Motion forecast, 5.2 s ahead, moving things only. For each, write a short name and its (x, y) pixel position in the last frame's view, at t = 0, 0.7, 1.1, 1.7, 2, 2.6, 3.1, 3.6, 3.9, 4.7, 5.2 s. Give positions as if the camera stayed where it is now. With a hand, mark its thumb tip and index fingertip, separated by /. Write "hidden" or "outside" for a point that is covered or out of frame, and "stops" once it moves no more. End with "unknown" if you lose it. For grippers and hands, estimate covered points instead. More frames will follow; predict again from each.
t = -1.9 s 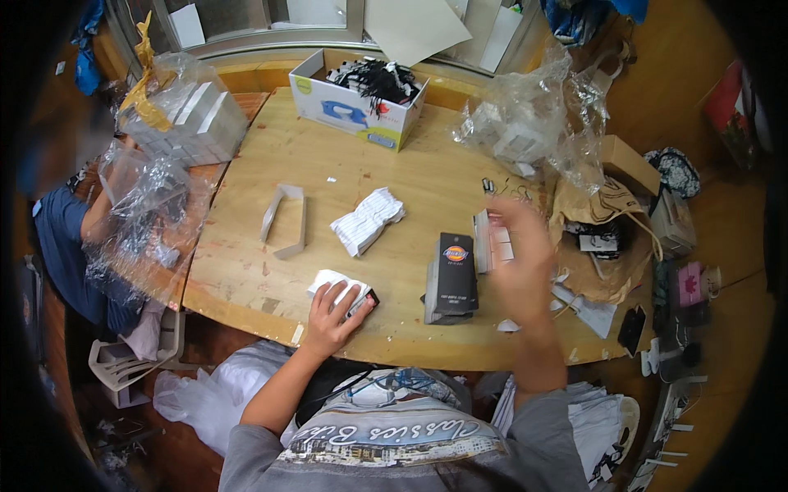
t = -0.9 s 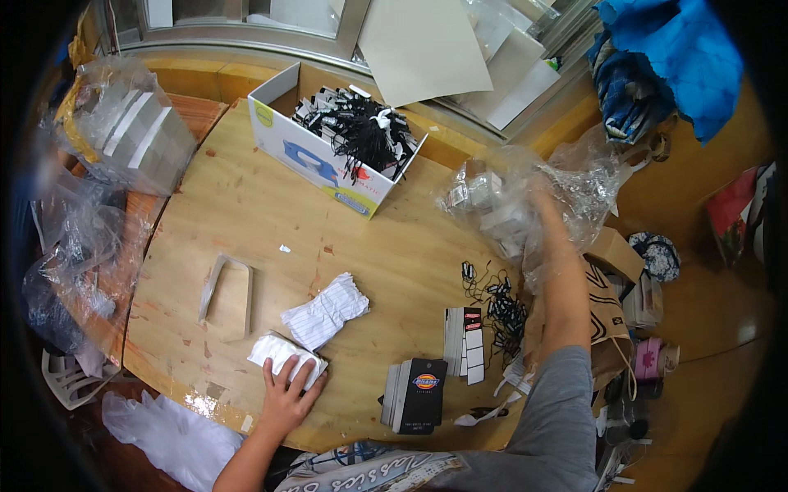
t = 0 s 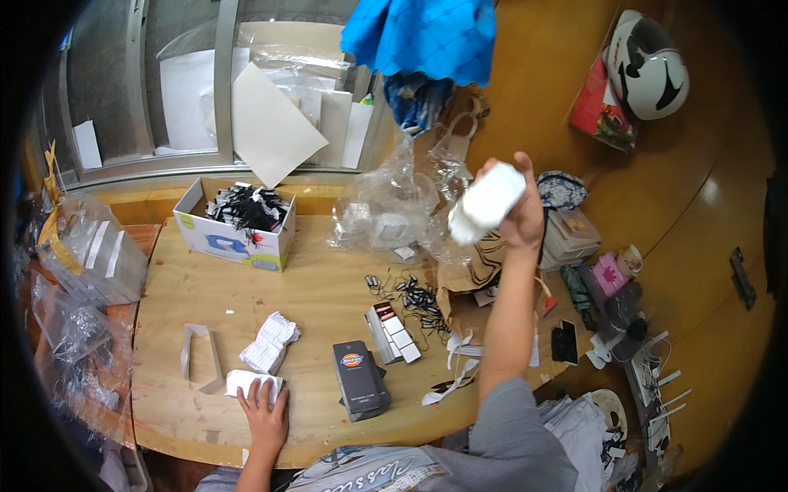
white paper wrapper: (488, 202) (465, 245) (438, 247) (414, 251) (413, 248) (431, 269) (404, 289) (355, 349) (341, 362) (331, 363) (312, 357)
yellow rubber band: hidden (472, 246) (441, 248) (415, 251) (421, 254) (412, 272) (405, 287) hidden hidden (335, 371) (329, 380)
left hand: (284, 406)/(284, 394) (288, 404)/(288, 394) (287, 404)/(287, 393) (286, 404)/(286, 392) (285, 405)/(286, 393) (284, 404)/(285, 392) (284, 406)/(286, 393) (350, 376)/(334, 337) (353, 385)/(328, 358) (299, 351)/(315, 340) (336, 386)/(290, 329)
right hand: (518, 192)/(511, 150) (442, 293)/(436, 297) (430, 293)/(421, 287) (450, 242)/(442, 234) (452, 239)/(422, 238) (447, 261)/(411, 253) (425, 290)/(444, 255) (357, 370)/(370, 350) (361, 385)/(363, 357) (356, 373)/(356, 364) (345, 379)/(347, 371)

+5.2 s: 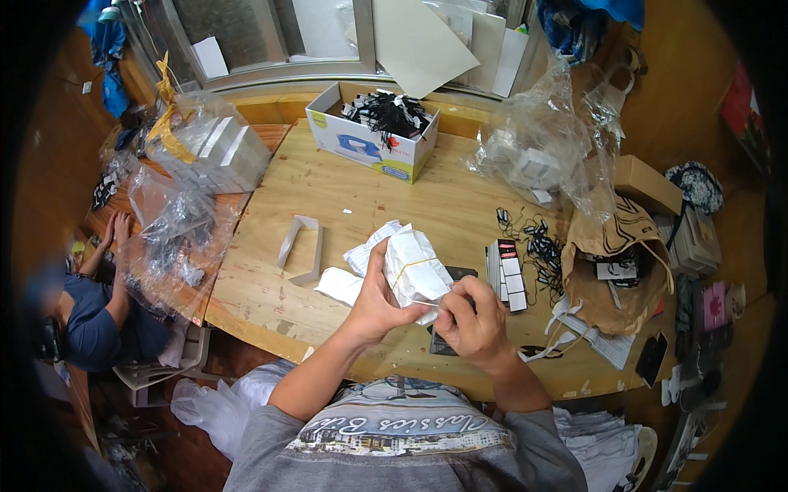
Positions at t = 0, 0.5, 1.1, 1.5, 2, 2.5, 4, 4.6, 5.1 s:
white paper wrapper: (416, 271) (416, 301) (384, 284) (396, 281) (387, 291) (411, 298) (366, 274) (446, 262) (367, 247)
yellow rubber band: (425, 303) (438, 256) (409, 269) (445, 252) stops
left hand: (430, 308)/(402, 236) (410, 334)/(416, 258) (358, 287)/(384, 245) (401, 288)/(394, 255) (385, 318)/(394, 259) (403, 332)/(410, 258) (324, 261)/(353, 248) (402, 384)/(408, 380) (411, 324)/(414, 306)
right hand: (443, 304)/(448, 295) (459, 248)/(461, 244) (411, 275)/(410, 261) (412, 287)/(413, 277) (413, 285)/(416, 280) (401, 230)/(406, 232) (440, 260)/(412, 256) (461, 274)/(421, 255) (459, 287)/(424, 258)

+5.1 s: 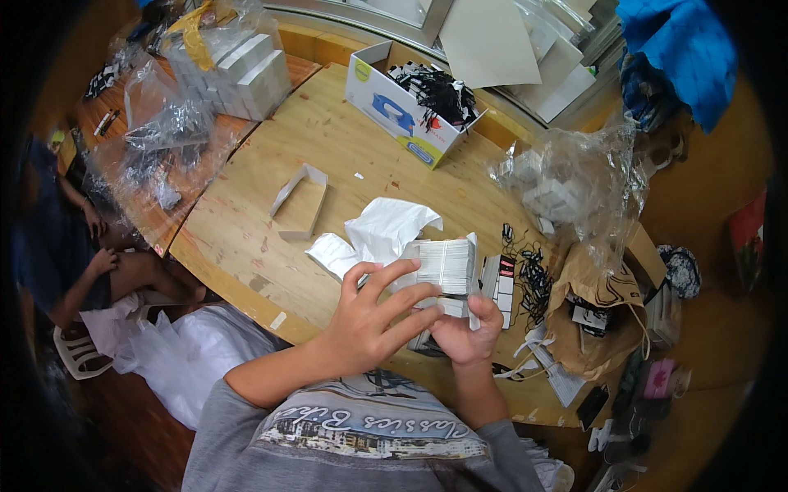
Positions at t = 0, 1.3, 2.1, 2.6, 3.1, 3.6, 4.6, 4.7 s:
white paper wrapper: (392, 229) (406, 282) (521, 235) (499, 219) stops
rubber-banded stack of tags: (441, 267) (398, 303) (373, 307) (411, 268) (411, 275) (413, 275) hidden hidden
white paper-wrapped bundle: (332, 253) (332, 253) (344, 255) (351, 225) stops
crumpled printed paper: (389, 224) (389, 224) (389, 224) (400, 200) stops
small stack of barcode tags: hidden hidden (377, 267) (408, 234) stops
white paper-banded tag pack: hidden hidden hidden hidden hidden (600, 176) (512, 245) (495, 250)
clear plastic bag of tag packs: (571, 182) (571, 182) (571, 182) (571, 175) (557, 191) (569, 190) (587, 182) (587, 182)
left hand: (421, 326)/(432, 309) (392, 339)/(399, 267) (369, 329)/(366, 280) (403, 292)/(413, 244) (405, 301)/(416, 253) (408, 302)/(418, 252) (504, 258)/(509, 216) (478, 233)/(498, 211)
right hand: (478, 300)/(445, 257) (422, 309)/(426, 266) (519, 240)/(543, 219) (642, 172)/(636, 156) (561, 175)/(558, 170) (587, 180)/(591, 168) (511, 283)/(540, 212) (501, 298)/(528, 223)

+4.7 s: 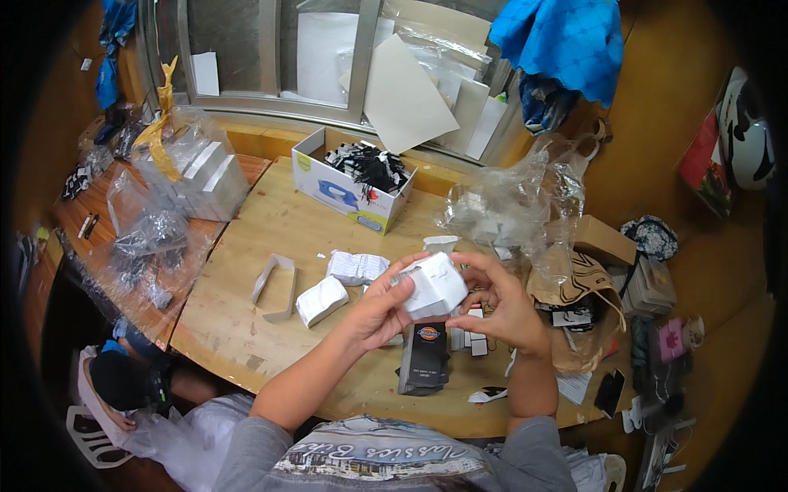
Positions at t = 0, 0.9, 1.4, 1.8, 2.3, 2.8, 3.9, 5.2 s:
crumpled printed paper: (358, 267) (358, 267) (358, 267) (358, 267) (358, 267) (358, 267) (371, 268) (356, 239)
white paper-banded tag pack: (431, 287) (410, 309) (408, 312) (407, 314) (401, 315) (333, 320) (363, 254) (353, 224)
left hand: (409, 277)/(431, 255) (402, 302)/(402, 274) (382, 290)/(409, 279) (397, 330)/(402, 281) (407, 345)/(393, 291) (340, 332)/(323, 304) (358, 275)/(367, 242) (307, 317)/(307, 277)
right hand: (447, 323)/(452, 257) (432, 328)/(438, 298) (426, 332)/(439, 305) (425, 336)/(426, 328) (414, 353)/(431, 317) (494, 326)/(503, 308) (500, 336)/(504, 321) (499, 217)/(506, 208)

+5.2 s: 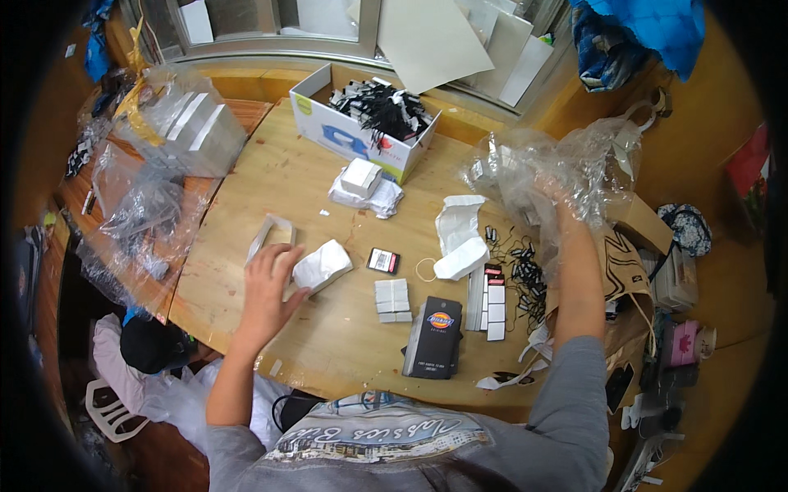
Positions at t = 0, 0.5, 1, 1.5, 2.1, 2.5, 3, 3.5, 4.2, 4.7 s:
rubber-banded stack of tags: (393, 300) (393, 300) (363, 305) (317, 308) (293, 309) (302, 309) (301, 311) (336, 314) (348, 324) (350, 328)
white paper-banded tag pack: hidden (596, 165) (506, 305) (385, 340) (361, 346) (356, 326) (355, 326) (365, 337) hidden hidden
left hand: (303, 292)/(300, 249) (378, 326)/(368, 277) (341, 300)/(359, 284) (273, 303)/(312, 283) (256, 302)/(288, 284) (260, 304)/(295, 285) (264, 302)/(298, 286) (346, 341)/(341, 316) (362, 348)/(347, 319) (369, 344)/(343, 321)
right hand: (532, 176)/(541, 166) (611, 168)/(617, 150) (536, 317)/(531, 269) (417, 349)/(402, 305) (388, 355)/(376, 313) (366, 337)/(373, 312) (363, 339)/(371, 313) (354, 340)/(370, 317) (362, 365)/(375, 330) (364, 358)/(349, 326)

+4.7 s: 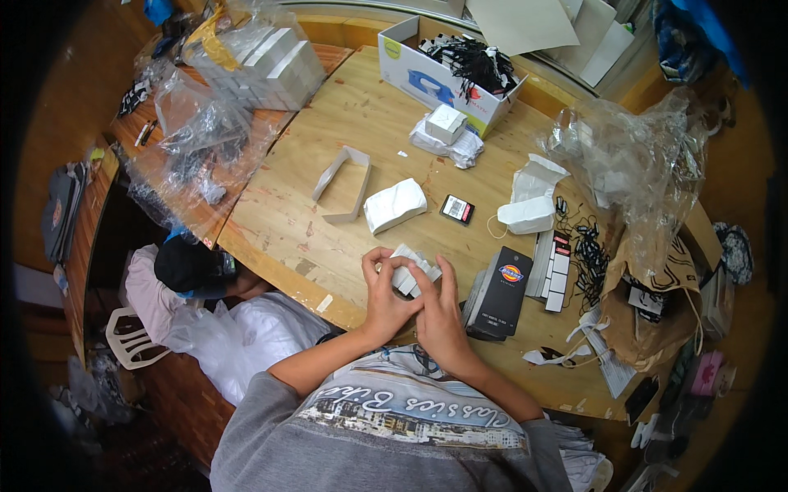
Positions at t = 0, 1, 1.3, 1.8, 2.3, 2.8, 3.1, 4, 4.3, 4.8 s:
rubber-banded stack of tags: (414, 271) (429, 276) (437, 276) (418, 274) stops
white paper-banded tag pack: hidden (401, 280) (407, 277) (423, 281) stops
white paper-banded tag pack: hidden hidden hidden hidden hidden (632, 187) (662, 229) (593, 300) (532, 294) (408, 231)
clear plastic bag of tag packs: (628, 157) (628, 157) (628, 157) (628, 157) (622, 167) (623, 173) (635, 179) (646, 191) stops
left hand: (429, 292)/(408, 263) (421, 298)/(408, 241) (420, 297)/(407, 244) (384, 298)/(358, 241) (339, 283)/(328, 261) (336, 279)/(331, 262) (333, 274)/(331, 259) (545, 340)/(567, 259) (511, 321)/(544, 261) (416, 260)/(411, 210)
right hand: (422, 305)/(416, 266) (456, 281)/(426, 242) (459, 281)/(433, 241) (628, 229)/(631, 205) (620, 181)/(621, 174) (639, 184)/(638, 174) (687, 229)/(664, 204) (622, 276)/(597, 246) (566, 278)/(555, 247) (578, 292)/(583, 267)

